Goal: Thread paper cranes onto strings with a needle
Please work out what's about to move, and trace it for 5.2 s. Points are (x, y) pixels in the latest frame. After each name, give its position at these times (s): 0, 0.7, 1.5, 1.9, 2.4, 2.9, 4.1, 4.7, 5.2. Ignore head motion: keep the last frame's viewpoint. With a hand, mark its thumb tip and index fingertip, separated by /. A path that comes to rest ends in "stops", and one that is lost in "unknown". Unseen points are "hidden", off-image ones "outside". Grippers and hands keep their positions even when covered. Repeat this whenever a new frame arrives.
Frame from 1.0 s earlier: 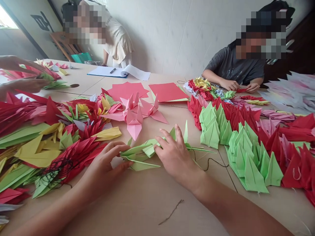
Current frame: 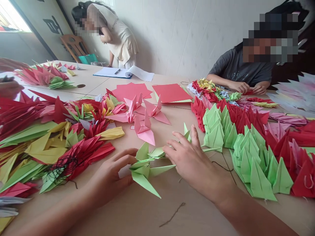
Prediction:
strung bunch of green paper cranes: (150, 161) (157, 156) (154, 152) (154, 155) (154, 154) (154, 154) (153, 156) (152, 158) (151, 158)
left hand: (133, 170)/(139, 169) (148, 162)/(141, 159) (144, 157)/(136, 154) (143, 160)/(138, 158) (143, 160)/(147, 145) (142, 160)/(147, 145) (145, 156)/(150, 146) (144, 158)/(152, 152) (146, 158)/(154, 154)
right hand: (175, 152)/(168, 155) (173, 151)/(170, 157) (170, 148)/(171, 156) (168, 151)/(167, 155) (173, 150)/(166, 154) (174, 148)/(169, 153) (160, 155)/(159, 151) (166, 155)/(160, 156) (165, 154)/(161, 160)

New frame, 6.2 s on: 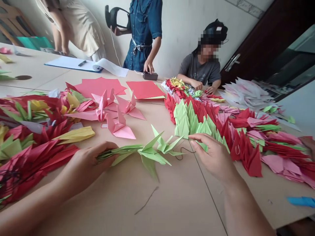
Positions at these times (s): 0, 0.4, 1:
long black thread with needle: (183, 151) (186, 150) (190, 150)
left hand: (116, 154)/(118, 154) (116, 153)/(113, 148) (115, 152)/(111, 146)

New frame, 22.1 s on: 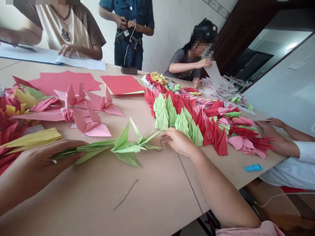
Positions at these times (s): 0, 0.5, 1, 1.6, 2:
right hand: (165, 141)/(161, 139) (168, 133)/(169, 136) (169, 140)/(169, 144) (168, 139)/(169, 144) (166, 142)/(166, 147)

